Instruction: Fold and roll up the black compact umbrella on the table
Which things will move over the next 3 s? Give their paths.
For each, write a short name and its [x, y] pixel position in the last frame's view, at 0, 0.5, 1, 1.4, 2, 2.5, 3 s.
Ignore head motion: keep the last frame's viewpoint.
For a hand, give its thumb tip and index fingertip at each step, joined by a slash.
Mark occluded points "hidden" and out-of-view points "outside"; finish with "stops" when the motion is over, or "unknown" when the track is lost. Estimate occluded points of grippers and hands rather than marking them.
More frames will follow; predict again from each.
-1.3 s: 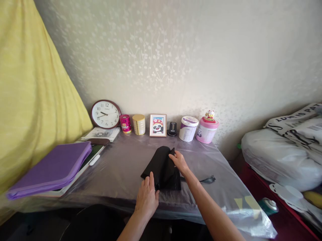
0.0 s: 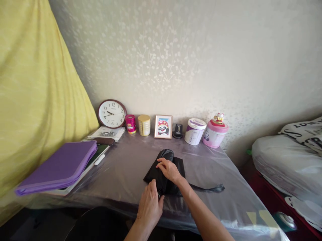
left hand: [158, 194]/[155, 181] [159, 193]/[162, 176] [157, 196]/[160, 175] [157, 195]/[158, 175] [157, 194]/[158, 175] [157, 195]/[158, 176] [157, 197]/[159, 178]
right hand: [160, 165]/[156, 163] [159, 170]/[154, 169] [162, 155]/[159, 156] [180, 153]/[178, 152] [176, 162]/[177, 159] [168, 160]/[169, 155] [167, 159]/[165, 157]

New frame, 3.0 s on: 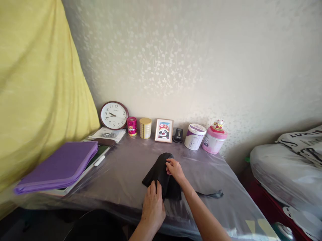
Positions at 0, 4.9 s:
black compact umbrella: [162, 176] [169, 188]
left hand: [156, 201]/[159, 182] [160, 236]/[156, 198]
right hand: [167, 163]/[165, 160] [167, 178]/[168, 176]

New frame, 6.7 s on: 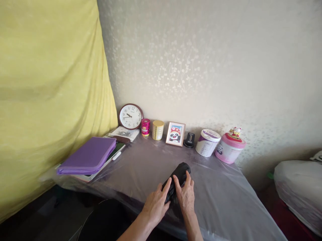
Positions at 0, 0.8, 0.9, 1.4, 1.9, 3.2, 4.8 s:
left hand: [166, 202]/[170, 179] [164, 202]/[172, 185] [164, 203]/[171, 185] [154, 210]/[162, 184] [153, 209]/[162, 185] [156, 210]/[157, 183] unknown
right hand: [177, 178]/[183, 172] [176, 180]/[173, 180] [173, 179]/[170, 179] [184, 172]/[182, 171] [171, 177]/[163, 173] [201, 195]/[195, 192] unknown

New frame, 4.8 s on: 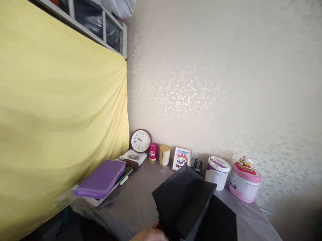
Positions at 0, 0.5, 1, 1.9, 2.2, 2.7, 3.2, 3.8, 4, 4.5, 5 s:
black compact umbrella: hidden [180, 208] [184, 223] [189, 230] [189, 231] [191, 231] [188, 226] [189, 229] [189, 226] [189, 229] [189, 230]

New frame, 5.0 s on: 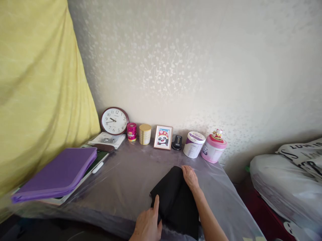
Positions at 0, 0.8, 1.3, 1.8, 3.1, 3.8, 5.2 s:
left hand: [157, 220]/[157, 195] [158, 219]/[156, 195] [158, 220]/[156, 195] [163, 219]/[166, 205] [154, 221]/[163, 195] [156, 221]/[163, 195] [157, 220]/[160, 198]
right hand: [184, 168]/[181, 169] [186, 191]/[184, 191] [166, 180]/[167, 175] [162, 181]/[158, 188] [174, 166]/[171, 166] [195, 195]/[194, 195] [167, 176]/[169, 170]

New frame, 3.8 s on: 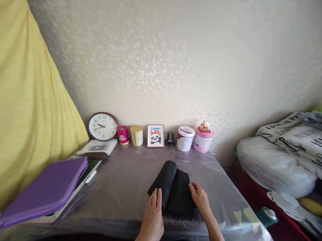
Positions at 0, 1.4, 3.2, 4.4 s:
left hand: [156, 215]/[161, 190] [157, 214]/[158, 194] [157, 204]/[161, 187] [157, 216]/[160, 187]
right hand: [190, 184]/[189, 184] [163, 171]/[164, 166] unknown

